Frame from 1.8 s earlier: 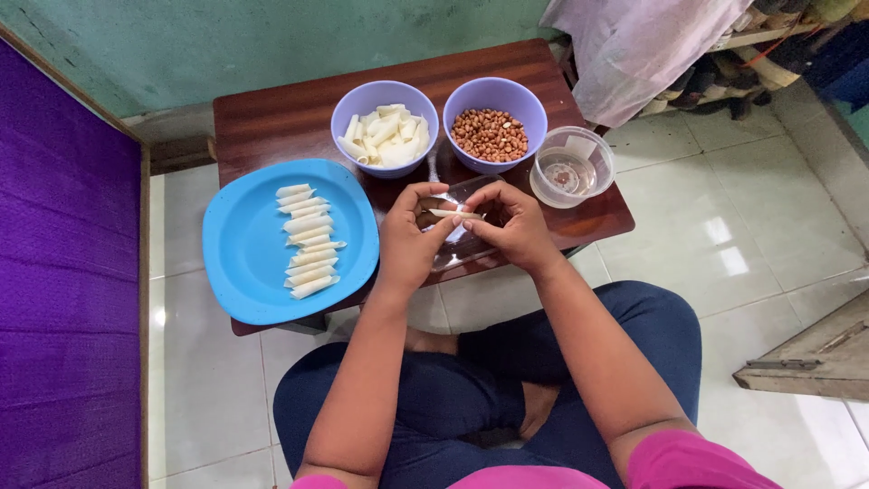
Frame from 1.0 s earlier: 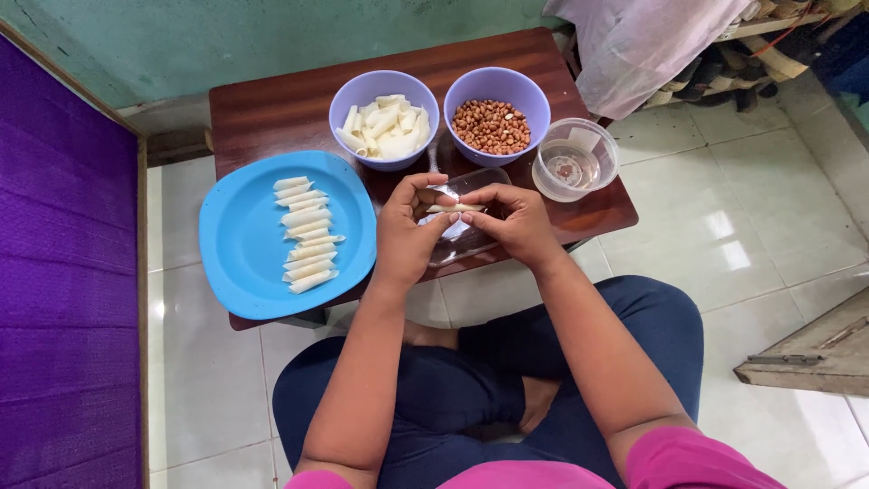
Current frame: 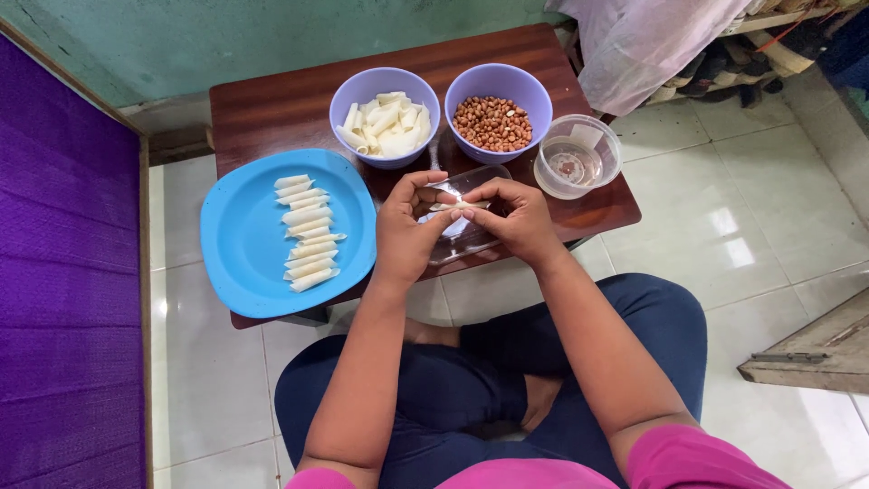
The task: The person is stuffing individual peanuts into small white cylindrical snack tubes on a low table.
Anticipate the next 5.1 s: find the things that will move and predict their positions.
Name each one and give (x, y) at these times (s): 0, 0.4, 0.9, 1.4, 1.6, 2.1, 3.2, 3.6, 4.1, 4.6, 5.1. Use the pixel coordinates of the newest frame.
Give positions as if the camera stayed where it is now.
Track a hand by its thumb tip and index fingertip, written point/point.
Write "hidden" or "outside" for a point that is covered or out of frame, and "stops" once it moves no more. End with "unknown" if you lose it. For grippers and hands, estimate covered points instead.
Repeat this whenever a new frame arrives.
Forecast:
left hand: (461, 216)/(445, 176) (462, 216)/(447, 178) (462, 216)/(451, 183) (464, 217)/(455, 184) (464, 217)/(455, 184) (468, 219)/(457, 185) (469, 211)/(463, 180) (463, 201)/(457, 174) stops

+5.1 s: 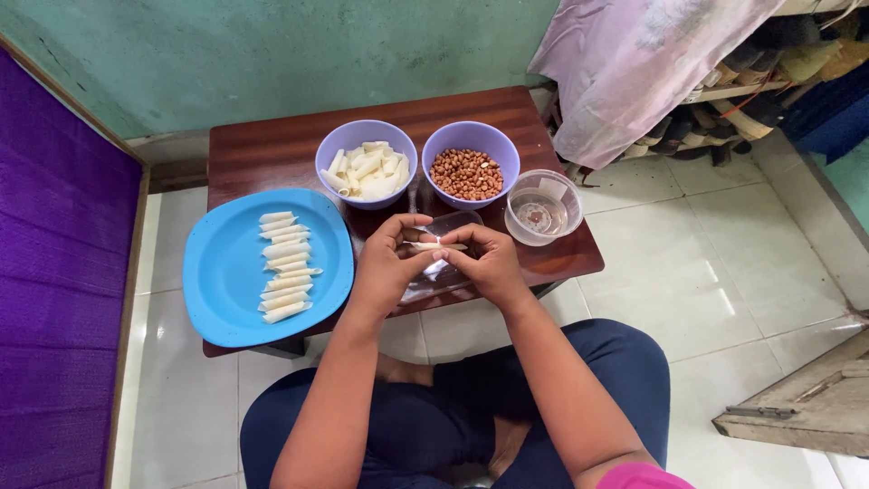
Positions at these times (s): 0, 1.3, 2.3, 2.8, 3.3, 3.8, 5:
small white rolled snack wrapper: (439, 246) (435, 239) (506, 258) (541, 281) (515, 291) (460, 284) (432, 256)
left hand: (441, 258)/(431, 221) (439, 251)/(429, 225) (500, 275)/(507, 244) (536, 302)/(545, 263) (508, 297)/(517, 259) (456, 291)/(458, 250) (431, 269)/(430, 222)
right hand: (442, 258)/(443, 246) (439, 253)/(443, 246) (531, 267)/(522, 239) (531, 286)/(546, 258) (504, 299)/(521, 267) (456, 291)/(458, 281) (442, 266)/(443, 255)

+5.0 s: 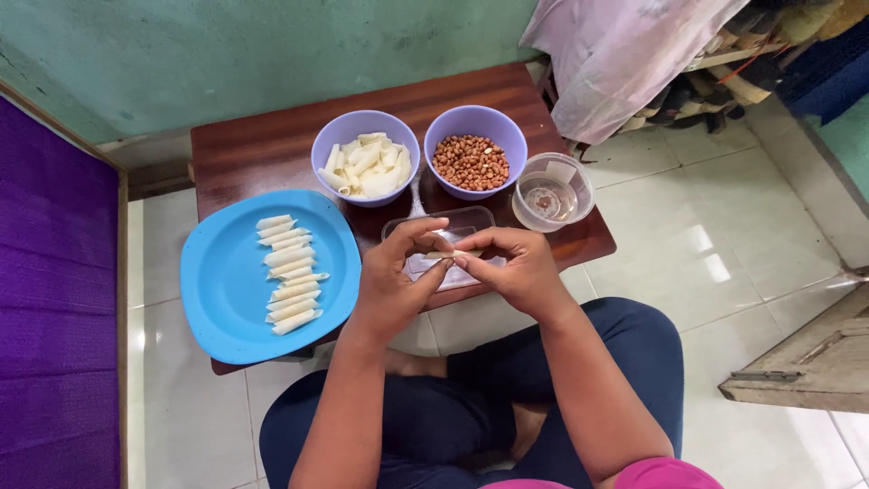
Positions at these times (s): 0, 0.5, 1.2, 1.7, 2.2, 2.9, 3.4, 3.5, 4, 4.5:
small white rolled snack wrapper: (449, 254) (455, 276) (452, 293) (449, 294) stops
left hand: (450, 267)/(448, 220) (460, 297)/(461, 244) (461, 316)/(460, 294) (454, 314)/(453, 299) (451, 317)/(451, 308) (447, 311)/(445, 304) (446, 313)/(443, 301) (446, 315)/(443, 303) (449, 315)/(444, 301) (446, 311)/(443, 308)
right hand: (460, 263)/(460, 251) (471, 284)/(469, 277) (468, 292)/(466, 289) (464, 289)/(464, 288) (462, 292)/(463, 291) (459, 300)/(458, 287) (455, 298)/(452, 292) (455, 298)/(450, 294) stops

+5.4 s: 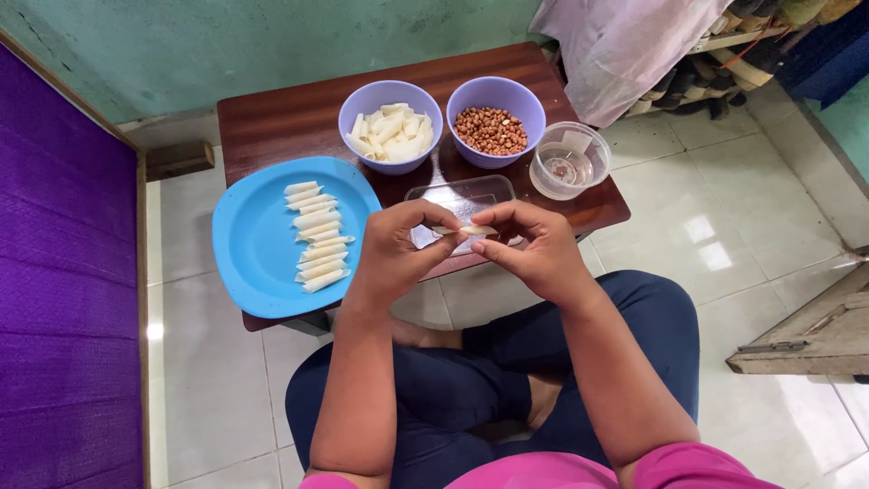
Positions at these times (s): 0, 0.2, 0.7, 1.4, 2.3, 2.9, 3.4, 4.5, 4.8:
small white rolled snack wrapper: (468, 230) (467, 233) (469, 235) (435, 241) (335, 262) (300, 292) (307, 294) (320, 290) (320, 290)
left hand: (463, 239)/(458, 230) (466, 241)/(460, 233) (470, 244)/(466, 235) (430, 251)/(437, 242) (323, 270)/(325, 262) (277, 306)/(282, 299) (283, 312)/(290, 299) (287, 295)/(267, 250) (300, 299)/(281, 254)
right hand: (473, 251)/(475, 225) (472, 246)/(477, 230) (473, 244)/(479, 233) (443, 247)/(442, 237) (343, 261)/(337, 260) (308, 286)/(300, 285) (313, 292)/(307, 294) (300, 288)/(281, 248) (305, 293)/(292, 250)

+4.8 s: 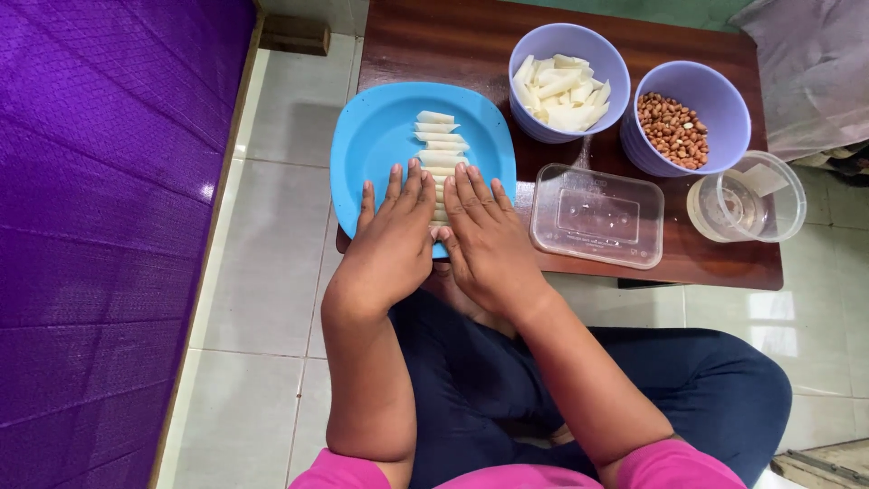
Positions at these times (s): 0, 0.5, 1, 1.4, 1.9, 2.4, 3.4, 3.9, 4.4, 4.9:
thin white snack wrapper: hidden hidden hidden hidden hidden (562, 89) (647, 210) (643, 202) stops
left hand: (430, 234)/(428, 179) (510, 254)/(502, 185) (640, 321)/(658, 249) (678, 333)/(718, 264) (613, 223)/(629, 142) (579, 163)/(558, 93) (645, 225)/(663, 198) (629, 208)/(648, 192) (627, 198)/(643, 184) (624, 205)/(631, 195)
right hand: (440, 231)/(446, 180) (512, 249)/(514, 191) (645, 316)/(661, 263) (707, 332)/(723, 283) (672, 213)/(687, 161) (563, 105)/(559, 90) (651, 206)/(658, 203) (639, 220)/(650, 203) (634, 223)/(650, 190) (644, 210)/(646, 197)

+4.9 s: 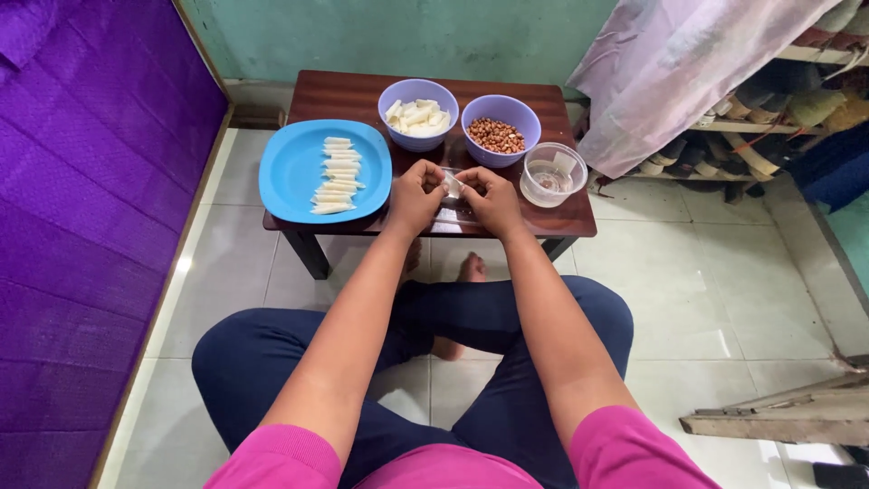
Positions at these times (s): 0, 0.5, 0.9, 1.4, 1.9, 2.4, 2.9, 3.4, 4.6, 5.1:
thin white snack wrapper: (451, 185) (453, 180) (455, 189) (443, 188) (459, 184) (472, 182) (464, 187) (461, 188) (462, 182) (461, 180)
left hand: (443, 189)/(443, 180) (436, 193)/(448, 185) (442, 197)/(444, 186) (438, 193)/(445, 176) (452, 192)/(455, 175) (460, 189)/(465, 176) (458, 198)/(462, 183) (459, 199)/(460, 185) (458, 198)/(462, 173) (459, 196)/(461, 171)
right hand: (459, 191)/(456, 182) (462, 187)/(461, 181) (460, 193)/(458, 188) (453, 194)/(452, 191) (470, 186)/(469, 184) (474, 186)/(475, 175) (471, 191)/(471, 184) (470, 195)/(469, 186) (474, 193)/(472, 177) (473, 196)/(472, 179)

